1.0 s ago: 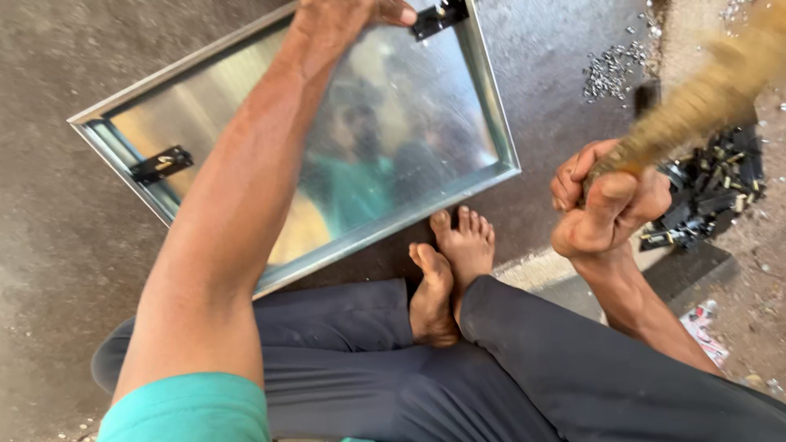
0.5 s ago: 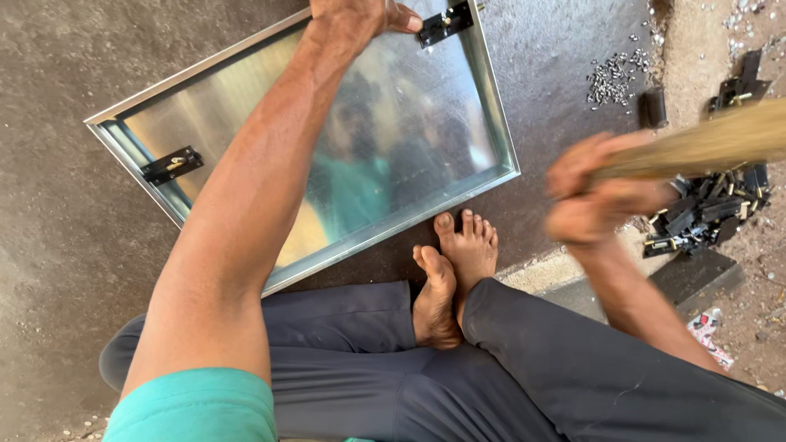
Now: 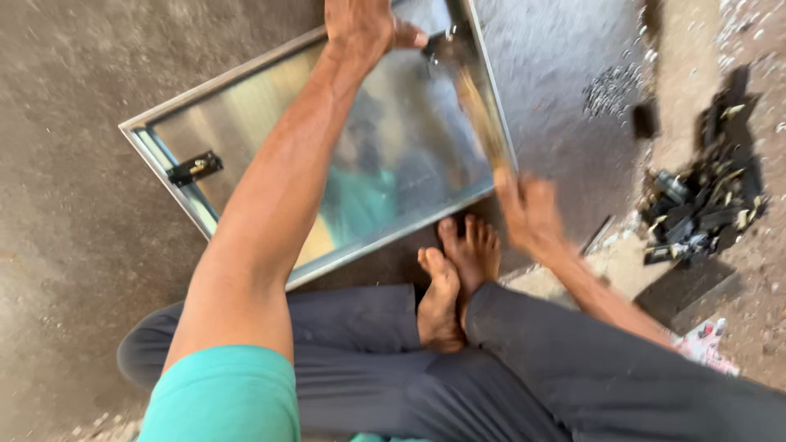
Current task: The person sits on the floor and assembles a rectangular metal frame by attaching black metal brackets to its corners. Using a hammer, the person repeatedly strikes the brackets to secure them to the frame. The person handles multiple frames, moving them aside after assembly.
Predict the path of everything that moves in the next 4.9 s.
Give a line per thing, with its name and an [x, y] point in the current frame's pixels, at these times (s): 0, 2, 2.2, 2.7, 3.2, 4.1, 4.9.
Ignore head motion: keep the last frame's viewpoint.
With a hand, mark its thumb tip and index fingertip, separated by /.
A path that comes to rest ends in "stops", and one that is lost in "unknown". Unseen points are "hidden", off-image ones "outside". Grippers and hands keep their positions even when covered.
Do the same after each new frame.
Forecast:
speckled metal tray frame: hidden hidden [88, 61] [180, 144] [255, 133] [247, 130] [247, 130]
wooden-handled hammer: [481, 120] [504, 130] stops
black bracket with brass pin: hidden hidden hidden hidden hidden [710, 135] [374, 176]

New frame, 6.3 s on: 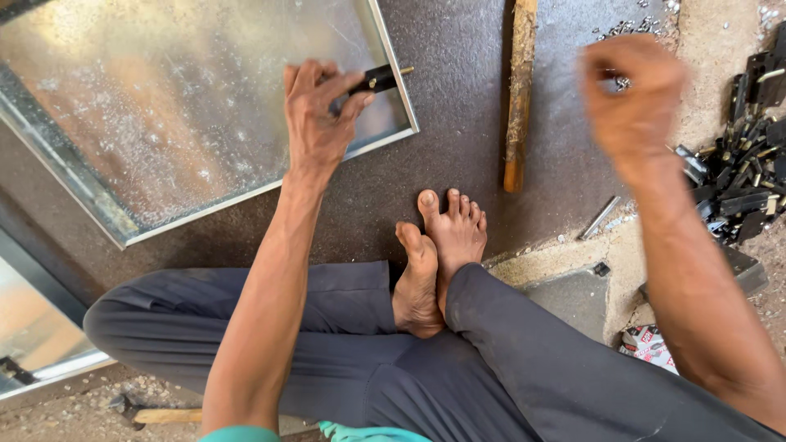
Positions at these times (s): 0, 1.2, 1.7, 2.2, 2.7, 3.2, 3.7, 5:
speckled metal tray frame: [190, 92] [190, 92] [182, 117] [211, 101] stops
wooden-handled hammer: [521, 80] [521, 80] [521, 80] [521, 80] [480, 113] [448, 105] [682, 110] [489, 147]
black bracket with brass pin: [373, 81] [369, 79] [370, 70] [386, 66] [390, 73] [384, 69] [404, 66] [404, 66]
thin steel punch: [599, 217] [599, 217] [599, 217] [599, 217] [599, 217] [599, 217] [581, 210] [407, 40]
left hand: [369, 95]/[362, 76] [367, 92]/[357, 72] [370, 86]/[358, 69] [381, 77]/[371, 61] [380, 77]/[372, 73] [378, 68]/[367, 73] [570, 214]/[584, 206] [390, 53]/[403, 28]
right hand: [590, 61]/[580, 56] [431, 50]/[426, 17] [396, 88]/[411, 92] [467, 109]/[503, 82] [494, 176]/[491, 186] [467, 155]/[477, 175] [661, 157]/[629, 182] [532, 169]/[543, 187]

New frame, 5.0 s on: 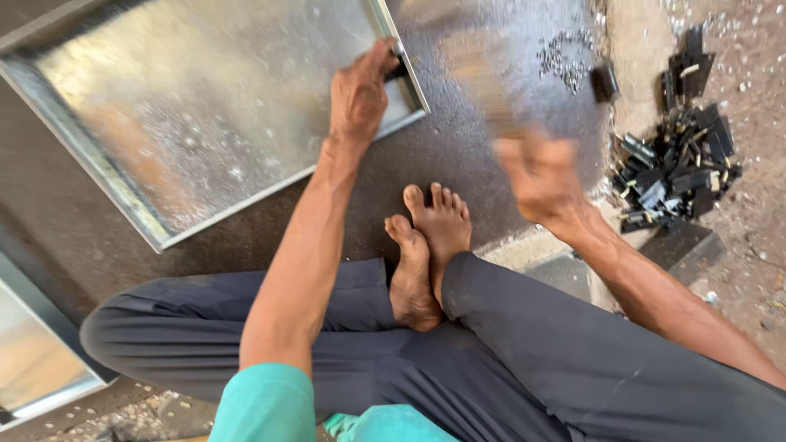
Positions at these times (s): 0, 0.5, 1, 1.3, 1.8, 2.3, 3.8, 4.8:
speckled metal tray frame: [215, 104] [215, 104] [215, 104] [215, 104] [215, 104] [215, 104] [249, 69] [242, 85]
wooden-handled hammer: [489, 98] [555, 144] [584, 131] [584, 131] [507, 173] [465, 89] [546, 181] [546, 181]
thin steel punch: [395, 48] [412, 37] [546, 64] stops
thick dark steel punch: [604, 82] [604, 82] [595, 87] [482, 72] [388, 40] [399, 45] hidden [515, 87]
left hand: [380, 61]/[390, 39] [415, 58]/[424, 53] [533, 110]/[554, 91] [485, 94]/[493, 68] [379, 55]/[381, 27] [392, 53]/[390, 30] [398, 130]/[376, 119] [399, 133]/[380, 123]
right hand: [519, 141]/[530, 161] [538, 190]/[549, 197] [591, 98]/[599, 105] [551, 149]/[559, 134] [524, 221]/[527, 231] [495, 143]/[503, 169] [465, 4]/outside [469, 21]/[472, 7]

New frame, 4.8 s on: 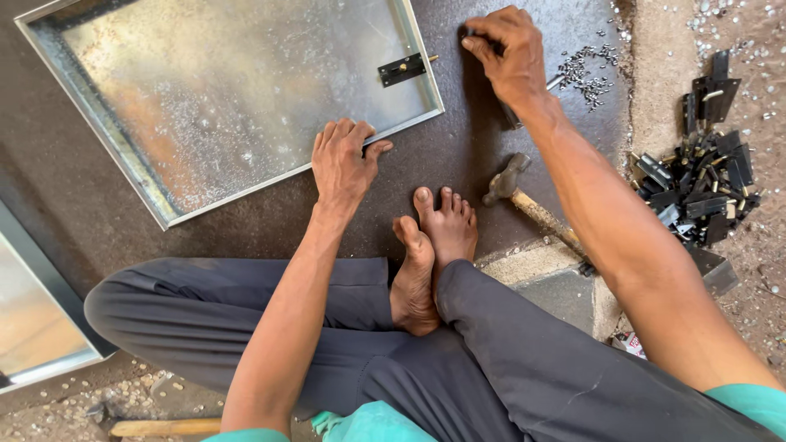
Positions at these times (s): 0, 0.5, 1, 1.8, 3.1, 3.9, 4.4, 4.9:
speckled metal tray frame: [233, 88] [209, 95] [243, 112] [240, 122] [235, 101] [240, 97] [238, 99] [242, 89]
wooden-handled hammer: [540, 215] [540, 215] [530, 210] [443, 125] [512, 93] [471, 106] [594, 99] [493, 124]
left hand: [387, 145]/[369, 134] [381, 104]/[355, 96] [385, 131]/[369, 119] [386, 131]/[376, 122] [383, 48]/[362, 40] [381, 51]/[368, 29] [377, 43]/[372, 23] [376, 36]/[368, 15]
right hand: [464, 41]/[466, 28] [417, 87]/[423, 75] [532, 220]/[554, 204] [467, 171]/[477, 184] [502, 178]/[499, 189] [489, 180]/[494, 199] [517, 169]/[503, 171] [501, 178]/[498, 170]

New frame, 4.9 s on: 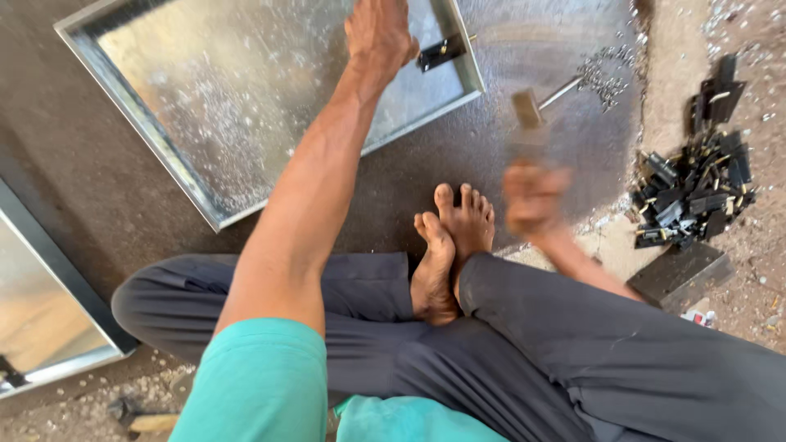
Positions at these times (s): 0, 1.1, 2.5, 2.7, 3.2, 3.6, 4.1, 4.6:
speckled metal tray frame: [264, 88] [335, 53] [267, 100] [267, 100] [267, 100] [267, 100] [267, 100] [270, 111]
wooden-handled hammer: [528, 123] [521, 201] stops
black bracket with brass pin: hidden hidden [353, 38] [377, 17] [368, 77] [368, 65] [370, 59] [383, 56]
left hand: [403, 42]/[397, 21] [144, 194]/outside [350, 81]/[352, 50] [381, 58]/[368, 10] [345, 68]/[345, 64] [358, 62]/[360, 64] [357, 75]/[359, 52] [366, 59]/[380, 51]
right hand: [531, 174]/[525, 168] [429, 175]/[462, 130] [554, 61]/[561, 48] [565, 80]/[568, 78] [586, 71]/[583, 76] [549, 81]/[543, 75] [461, 120]/[455, 112] [434, 139]/[426, 131]

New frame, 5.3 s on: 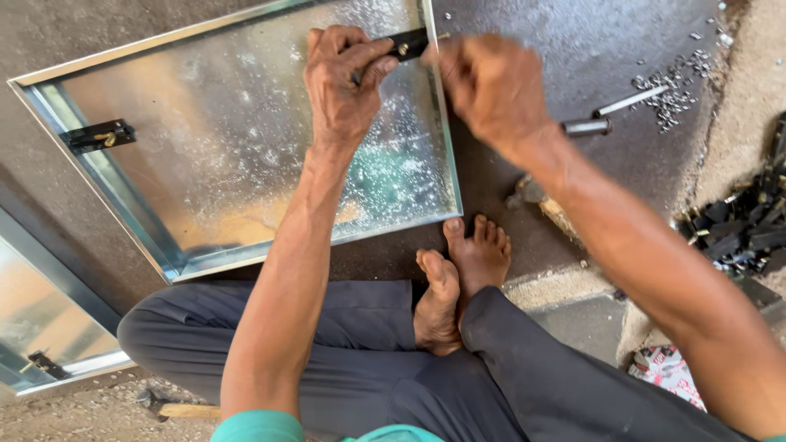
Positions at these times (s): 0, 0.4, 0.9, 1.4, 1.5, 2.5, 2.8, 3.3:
speckled metal tray frame: [246, 138] [251, 135] [260, 127] stops
wooden-handled hammer: [559, 215] [559, 215] [571, 237] [521, 79] [492, 75] [703, 200] [614, 165] [749, 70]
black bracket with brass pin: [405, 45] [417, 29] [424, 43] [421, 24] [417, 34] [427, 28] stops
thin steel punch: [630, 101] [630, 101] [630, 101] [630, 101] [630, 101] [659, 87] [577, 48] outside
left hand: [396, 61]/[388, 37] [406, 45]/[396, 23] [414, 53]/[400, 33] [395, 38]/[389, 40] [399, 40]/[391, 41] [615, 87]/[629, 61] outside outside
right hand: [437, 49]/[450, 49] [435, 42]/[451, 51] [566, 262]/[594, 253] [515, 162]/[513, 170] [500, 142]/[507, 165] [671, 270]/[629, 274] [609, 244]/[584, 258] [657, 202]/[622, 199]

